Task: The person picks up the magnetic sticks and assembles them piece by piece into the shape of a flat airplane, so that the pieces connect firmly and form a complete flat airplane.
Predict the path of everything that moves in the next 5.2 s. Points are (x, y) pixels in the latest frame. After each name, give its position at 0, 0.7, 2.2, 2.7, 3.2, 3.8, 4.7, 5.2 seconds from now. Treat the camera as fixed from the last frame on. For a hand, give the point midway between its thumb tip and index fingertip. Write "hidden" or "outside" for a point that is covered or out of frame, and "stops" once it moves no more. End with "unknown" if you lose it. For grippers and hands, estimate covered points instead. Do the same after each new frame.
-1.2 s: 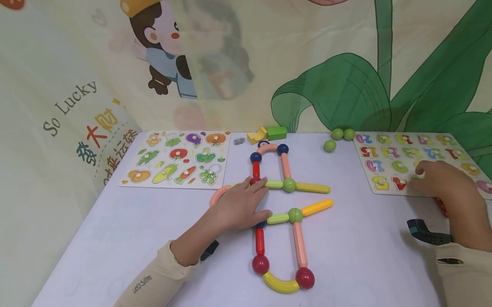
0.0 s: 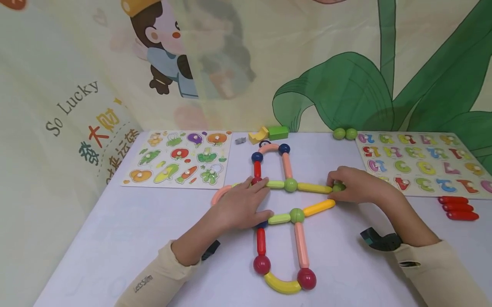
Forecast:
short red magnetic stick: (453, 200) (453, 200) hidden hidden (419, 209) (348, 178) (347, 180) (346, 181)

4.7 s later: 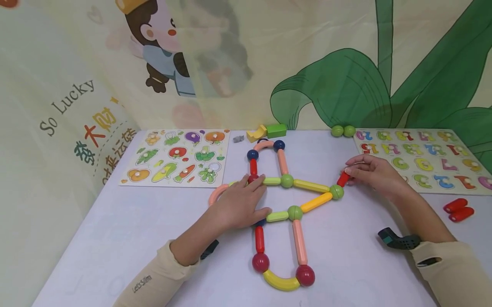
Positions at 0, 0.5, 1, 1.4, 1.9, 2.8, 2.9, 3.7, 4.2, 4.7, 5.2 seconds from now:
green magnetic ball: (337, 130) (337, 130) (337, 130) (337, 130) (337, 130) (334, 143) (338, 149) (352, 170) stops
green magnetic ball: (349, 130) (349, 130) (349, 130) (349, 130) (349, 130) (349, 130) (349, 130) (349, 130) (343, 139) (370, 171) (379, 200)
short red magnetic stick: (456, 206) (456, 206) (396, 202) (360, 200) (355, 195) stops

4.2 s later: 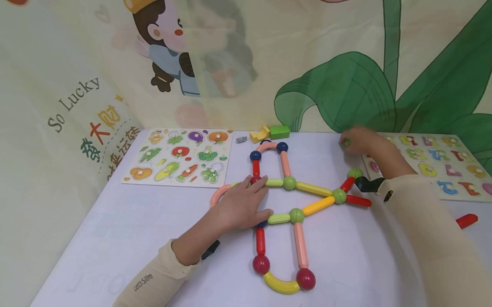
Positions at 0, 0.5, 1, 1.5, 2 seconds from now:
green magnetic ball: (347, 142) (373, 175) (381, 204) (377, 208) (377, 208)
short red magnetic stick: (467, 221) (467, 221) (467, 221) (467, 221) (427, 207)
right hand: (343, 147) (361, 185) (367, 213) unknown

